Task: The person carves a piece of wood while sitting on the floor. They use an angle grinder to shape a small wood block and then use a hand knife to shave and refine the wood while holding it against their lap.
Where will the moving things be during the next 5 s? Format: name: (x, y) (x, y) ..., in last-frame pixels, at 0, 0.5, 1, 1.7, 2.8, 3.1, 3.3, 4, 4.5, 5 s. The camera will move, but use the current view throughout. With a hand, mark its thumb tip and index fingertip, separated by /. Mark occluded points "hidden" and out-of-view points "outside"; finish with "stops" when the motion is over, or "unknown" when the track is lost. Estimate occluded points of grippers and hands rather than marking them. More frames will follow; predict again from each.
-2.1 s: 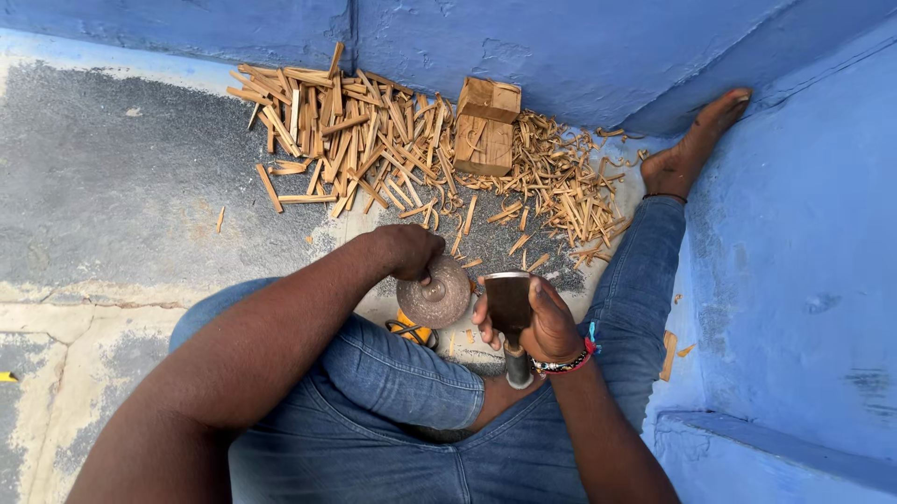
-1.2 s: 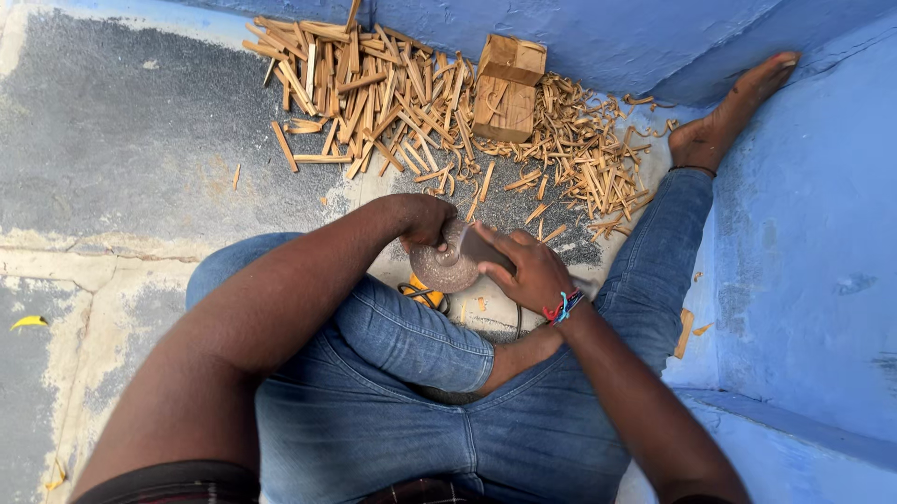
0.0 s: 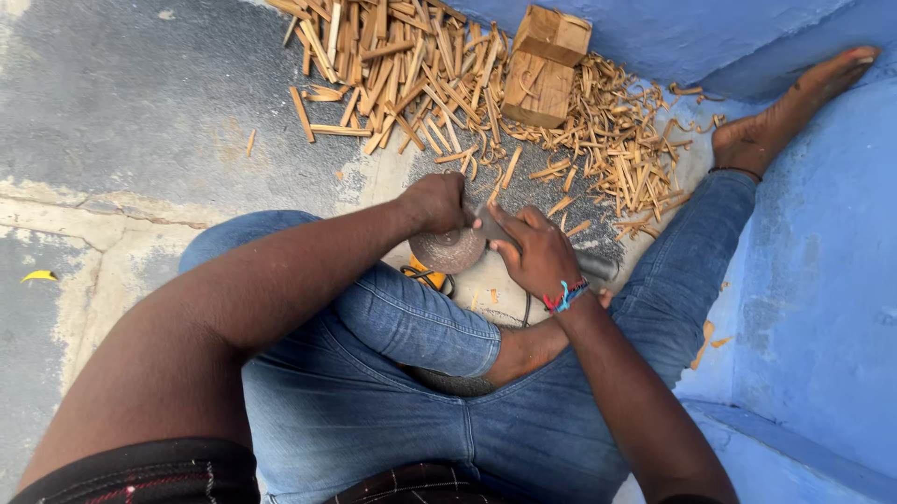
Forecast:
wide-bladed metal chisel with grey handle: (537, 246) (533, 257) (532, 285) (532, 263) (531, 268) (535, 259) (522, 302) (519, 294) (525, 279) (527, 256)
left hand: (480, 234)/(457, 199) (459, 235)/(463, 208) (456, 233)/(461, 205) (451, 234)/(459, 208) (459, 234)/(455, 202) (455, 230)/(439, 217) (465, 220)/(454, 207) (443, 220)/(454, 185) (443, 223)/(449, 196) (439, 221)/(432, 211)
right hand: (493, 253)/(491, 211) (489, 263)/(487, 221) (486, 270)/(480, 230) (488, 267)/(483, 223) (487, 269)/(489, 235) (487, 263)/(493, 227) (483, 279)/(484, 234) (476, 270)/(478, 230) (482, 264)/(484, 226) (486, 260)/(489, 219)

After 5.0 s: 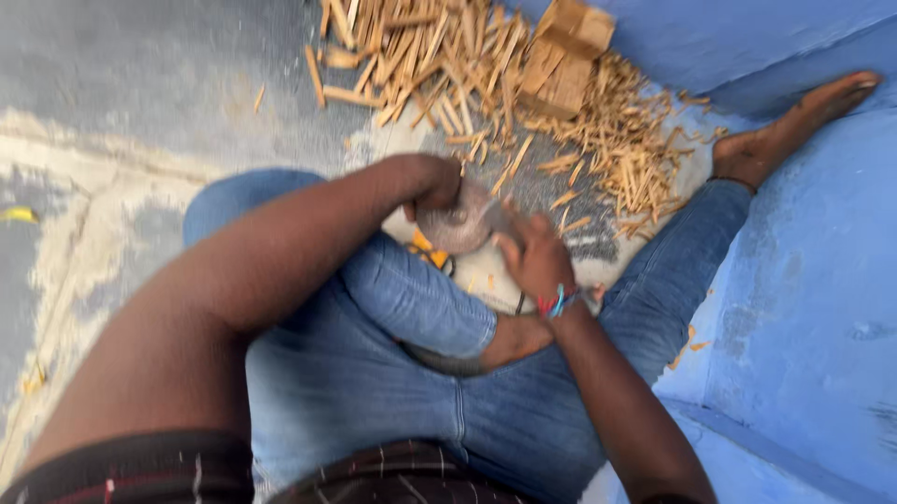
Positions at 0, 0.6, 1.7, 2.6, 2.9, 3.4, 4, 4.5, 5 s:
wide-bladed metal chisel with grey handle: (533, 255) (529, 282) (524, 285) (532, 254) (535, 250) (534, 273) (531, 273) (534, 257) (514, 288)
left hand: (447, 209)/(440, 198) (440, 203)/(427, 213) (454, 211)/(472, 171) (455, 214)/(472, 176) (454, 216)/(473, 180) (458, 214)/(474, 184) (455, 220)/(476, 196) (453, 214)/(490, 202) (473, 202)/(454, 183)
right hand: (491, 254)/(500, 214) (491, 257)/(499, 223) (487, 261)/(496, 225) (488, 254)/(502, 226) (492, 252)/(505, 217) (493, 263)/(499, 226) (494, 261)/(505, 226) (487, 255)/(498, 222) (478, 263)/(481, 221)

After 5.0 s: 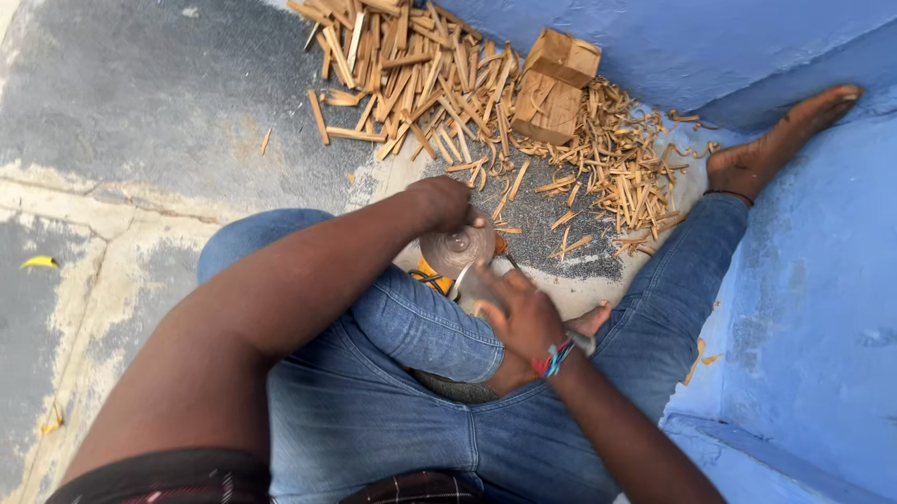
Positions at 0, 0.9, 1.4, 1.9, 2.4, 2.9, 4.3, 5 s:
wide-bladed metal chisel with grey handle: (521, 312) (525, 285) (529, 285) (508, 315) (517, 282) (529, 296) (535, 269) (531, 270)
left hand: (473, 230)/(452, 212) (481, 208)/(481, 198) (478, 190)/(478, 183) (475, 202)/(485, 183) (469, 205)/(480, 185) (449, 214)/(436, 219) (443, 235)/(431, 223) (455, 236)/(444, 218)
right hand: (483, 291)/(483, 249) (483, 285)/(488, 244) (485, 287)/(486, 251) (473, 289)/(471, 242) (480, 277)/(488, 237) (488, 286)/(490, 246) (492, 273)/(501, 235) (489, 272)/(499, 234)

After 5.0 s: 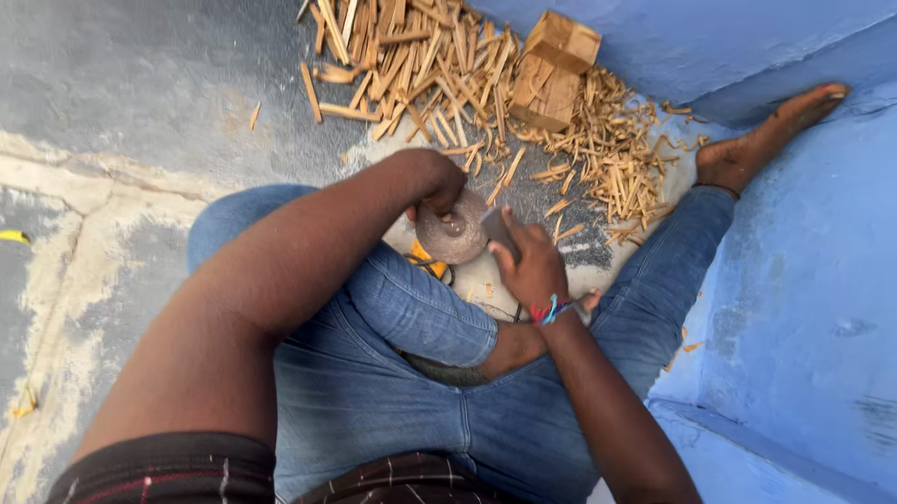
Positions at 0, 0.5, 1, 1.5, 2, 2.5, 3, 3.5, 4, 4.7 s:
wide-bladed metal chisel with grey handle: (528, 266) (509, 307) (564, 269) (554, 287) (545, 285) (553, 290) (560, 299) (557, 313) (563, 295) (553, 288)
left hand: (452, 229)/(441, 211) (451, 225)/(440, 207) (448, 214)/(431, 208) (532, 205)/(531, 194) (553, 234)/(572, 215) (555, 230)/(579, 210) (558, 260)/(512, 274) (550, 271)/(525, 295) (553, 220)/(546, 243) (550, 231)/(583, 217)
right hand: (486, 267)/(497, 229) (475, 279)/(485, 246) (566, 257)/(562, 224) (597, 250)/(555, 238) (585, 243)/(543, 235) (594, 248)/(549, 232) (581, 260)/(538, 264) (571, 269)/(532, 288) (591, 256)/(549, 256) (591, 246)/(548, 234)

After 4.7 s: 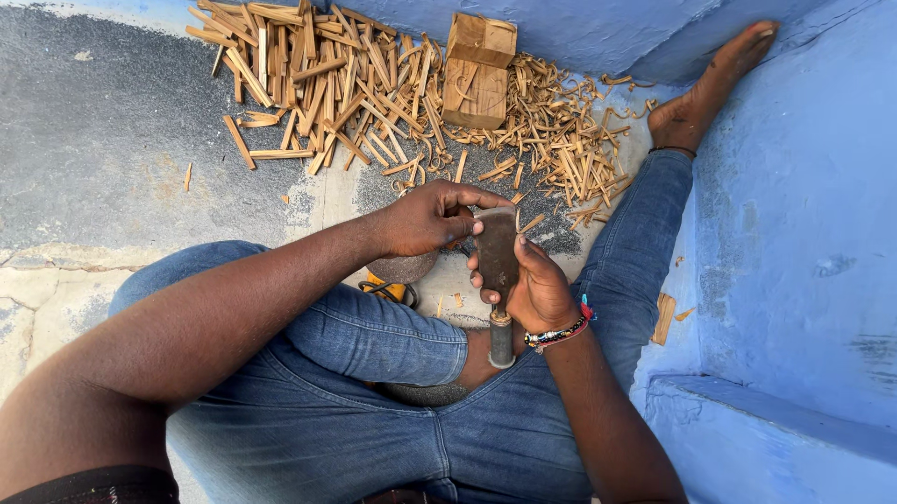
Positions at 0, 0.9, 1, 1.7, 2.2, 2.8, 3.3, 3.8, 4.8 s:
wide-bladed metal chisel with grey handle: (499, 284) (508, 285) (513, 282) (502, 285) (526, 277) (491, 271) (519, 277) (499, 282) (508, 263)
left hand: (482, 229)/(512, 208) (482, 225)/(505, 202) (481, 224)/(502, 201) (483, 234)/(520, 205) (470, 225)/(484, 210) (408, 238)/(413, 217) (399, 247)/(417, 206) (432, 235)/(414, 218) (436, 258)/(414, 220)
right hand: (524, 234)/(484, 232) (538, 234)/(501, 233) (545, 232)/(509, 230) (529, 235)/(490, 235) (550, 238)/(516, 228) (453, 276)/(465, 240) (507, 244)/(496, 225) (445, 280)/(446, 232) (440, 272)/(435, 230)

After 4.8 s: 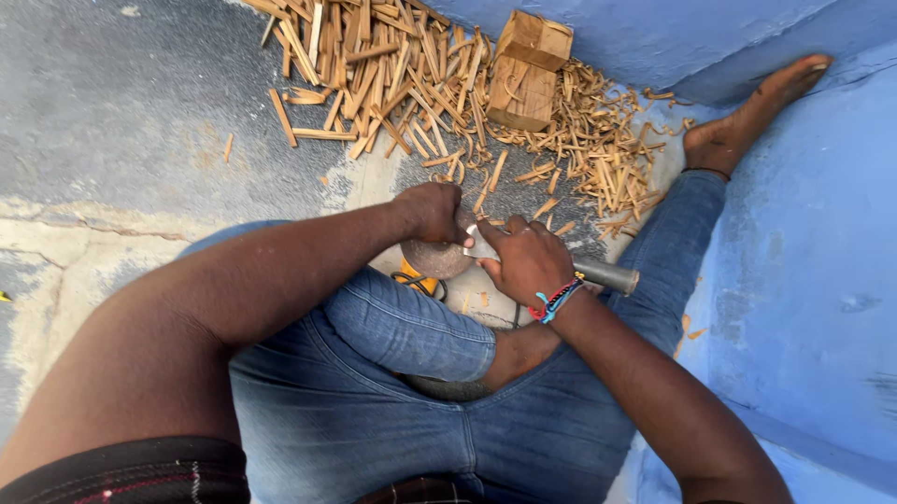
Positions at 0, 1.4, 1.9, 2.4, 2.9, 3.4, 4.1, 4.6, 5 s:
wide-bladed metal chisel with grey handle: (549, 263) (534, 280) (529, 280) (529, 289) (531, 291) (535, 289) (531, 289) (532, 283) (541, 263)
left hand: (472, 248)/(450, 206) (441, 242)/(457, 208) stops
right hand: (480, 264)/(479, 221) (467, 280)/(466, 230) (464, 281)/(461, 233) (460, 289)/(457, 242) (464, 296)/(460, 249) (458, 294)/(464, 249) (451, 285)/(458, 244) (453, 280)/(464, 240) (463, 257)/(473, 220)

